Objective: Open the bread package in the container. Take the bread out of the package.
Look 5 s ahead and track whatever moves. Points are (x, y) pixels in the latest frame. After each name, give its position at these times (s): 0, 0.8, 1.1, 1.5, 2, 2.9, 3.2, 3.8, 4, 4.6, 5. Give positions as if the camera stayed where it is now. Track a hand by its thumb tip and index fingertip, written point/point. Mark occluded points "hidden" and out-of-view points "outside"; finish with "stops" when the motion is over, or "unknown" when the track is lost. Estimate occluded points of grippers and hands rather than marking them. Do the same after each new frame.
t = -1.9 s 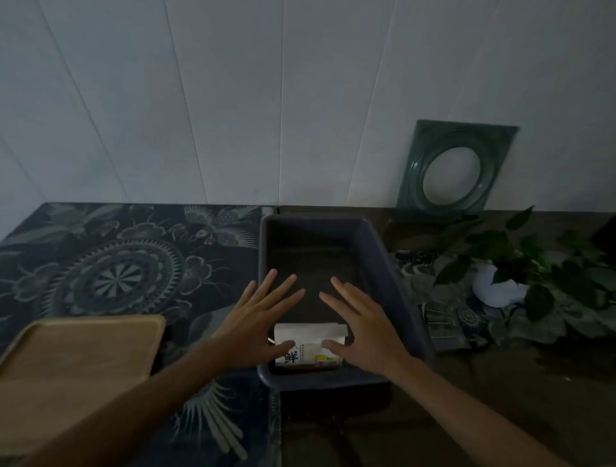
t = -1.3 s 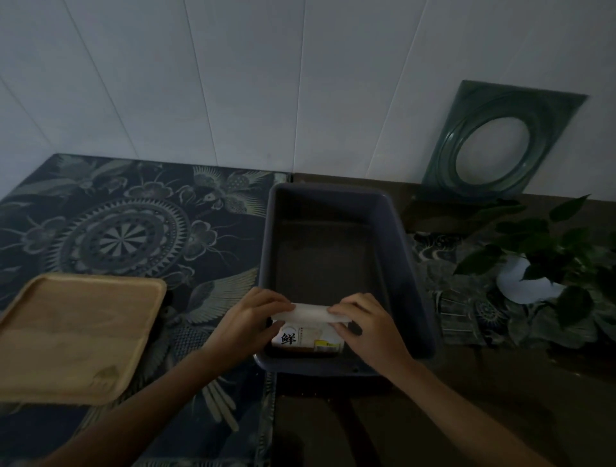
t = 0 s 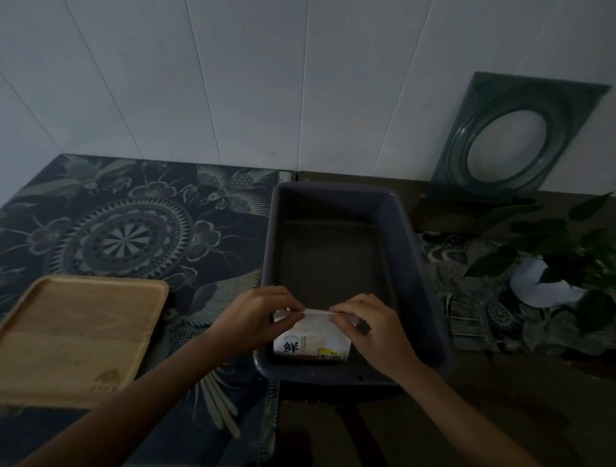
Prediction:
white paper bread bag: (312, 337) (306, 330) (307, 325) (311, 320) (301, 322) (312, 319) (309, 319) (310, 315) (313, 314) (308, 320) (308, 331)
stack of bread slices: hidden hidden hidden (300, 346) (300, 346) hidden hidden hidden (303, 324) (307, 311) (311, 309)
left hand: (302, 313)/(304, 309) (313, 290)/(314, 293) (315, 284)/(321, 285) (311, 267)/(317, 267) (314, 272)/(321, 273) (312, 267)/(317, 258) (309, 272)/(316, 265) (313, 272)/(321, 267) (311, 272)/(320, 266) (311, 271)/(315, 269) (309, 273)/(312, 272)
right hand: (334, 317)/(332, 308) (316, 320)/(318, 315) (318, 338)/(319, 332) (320, 384)/(319, 376) (310, 315)/(299, 301) (300, 331)/(303, 293) (306, 329)/(303, 302) (302, 323)/(306, 303) (304, 328)/(307, 299) (322, 319)/(317, 281) (326, 307)/(314, 272)

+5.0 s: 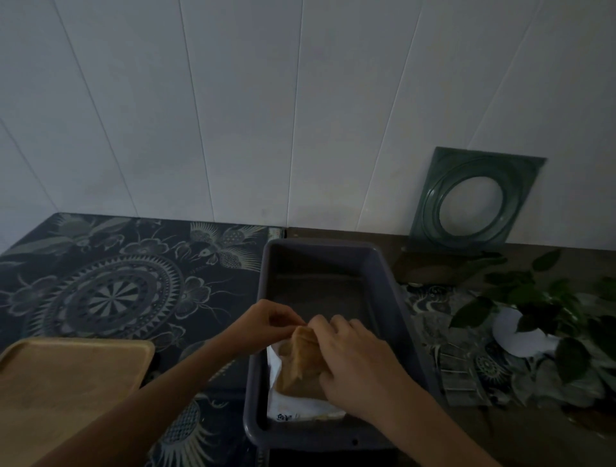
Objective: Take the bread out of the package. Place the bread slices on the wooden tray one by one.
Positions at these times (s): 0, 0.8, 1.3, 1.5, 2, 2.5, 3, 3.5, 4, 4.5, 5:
white paper bread bag: (300, 390) (312, 386) stops
stack of bread slices: (306, 364) (344, 315) (351, 309) (327, 317) (208, 332) (57, 353) (21, 396) (22, 429) (18, 426) (8, 432) (8, 432)
brown bread slice: hidden hidden hidden hidden hidden hidden hidden hidden hidden (37, 427) outside
left hand: (301, 329)/(303, 327) (285, 332)/(304, 276) (311, 330)/(316, 286) (293, 331)/(297, 293) (194, 338)/(206, 307) (62, 355)/(93, 324) (26, 392)/(52, 377) (31, 425)/(50, 414) (35, 421)/(53, 409) (33, 422)/(51, 397) outside/(8, 383)
right hand: (318, 363)/(306, 327) (358, 304)/(351, 260) (374, 298)/(367, 265) (353, 304)/(348, 276) (248, 320)/(250, 302) (123, 340)/(142, 325) (84, 391)/(103, 382) (79, 424)/(86, 419) (73, 419)/(90, 416) (64, 438)/(86, 422) (11, 404)/(17, 383)

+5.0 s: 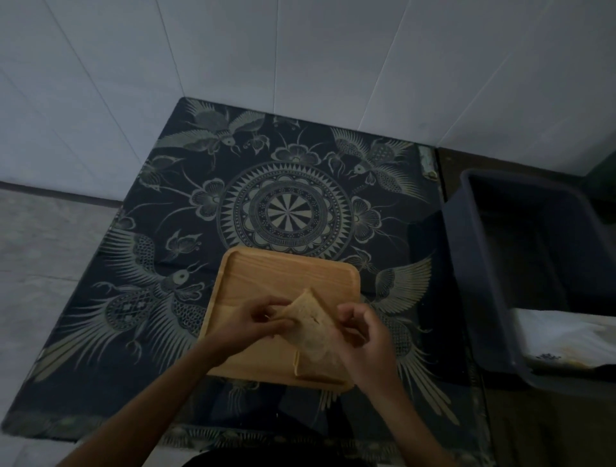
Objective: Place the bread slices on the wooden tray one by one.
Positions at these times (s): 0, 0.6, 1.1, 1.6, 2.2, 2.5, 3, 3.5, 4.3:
brown bread slice: (310, 325) (281, 295) (245, 304) (240, 334) (240, 339) stops
left hand: (293, 321)/(296, 304) (267, 291)/(275, 279) (222, 297)/(233, 286) (219, 328)/(217, 313) (212, 332)/(217, 321) (212, 330)/(215, 321) (238, 320)/(232, 298) (304, 337)/(296, 309) (316, 332)/(315, 322)
right hand: (328, 330)/(337, 314) (300, 269)/(308, 247) (271, 294)/(270, 285) (260, 321)/(264, 319) (257, 334)/(272, 313) (257, 335)/(272, 311) (269, 326)/(283, 298) (349, 327)/(359, 310) (347, 346)/(348, 335)

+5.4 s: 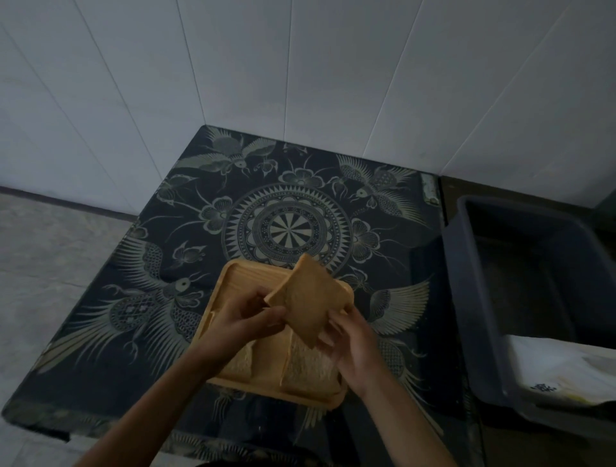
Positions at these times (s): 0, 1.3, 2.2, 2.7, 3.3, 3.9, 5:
brown bread slice: (309, 299) (249, 287) stops
brown bread slice: hidden hidden hidden hidden hidden (313, 363) (313, 347)
left hand: (282, 308)/(286, 301) (230, 283)/(232, 282) (222, 286)/(227, 279) (228, 285)/(231, 277) (282, 339)/(283, 327) (289, 368)/(290, 358) (294, 346)/(296, 335)
right hand: (326, 312)/(322, 299) (266, 286)/(276, 276) (270, 293)/(277, 282) (273, 290)/(280, 279) (342, 337)/(342, 333) (330, 362)/(338, 356) (325, 357)/(337, 333)

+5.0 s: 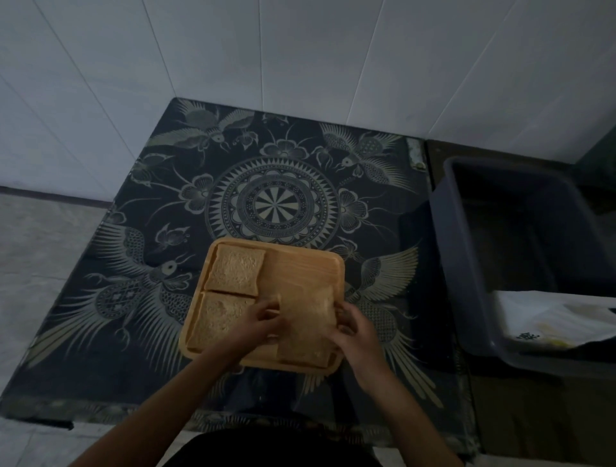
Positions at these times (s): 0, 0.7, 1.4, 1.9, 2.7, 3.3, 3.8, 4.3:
stack of bread slices: (305, 347) (305, 347) (305, 347) (305, 347) (305, 347) (305, 347) (305, 335) (307, 334)
brown bread slice: (307, 318) (327, 295) (326, 263) (314, 279) stops
left hand: (287, 318)/(289, 308) (306, 287)/(309, 278) (314, 252)/(318, 244) (296, 274)/(300, 272) (295, 277)/(297, 264) (285, 287)/(281, 273) (287, 319)/(284, 310) (291, 313)/(286, 296)
right hand: (319, 326)/(330, 302) (338, 291)/(332, 268) (343, 272)/(344, 259) (331, 277)/(335, 267) (335, 275)/(339, 266) (339, 300)/(342, 291) (334, 322)/(339, 310) (329, 318)/(335, 308)

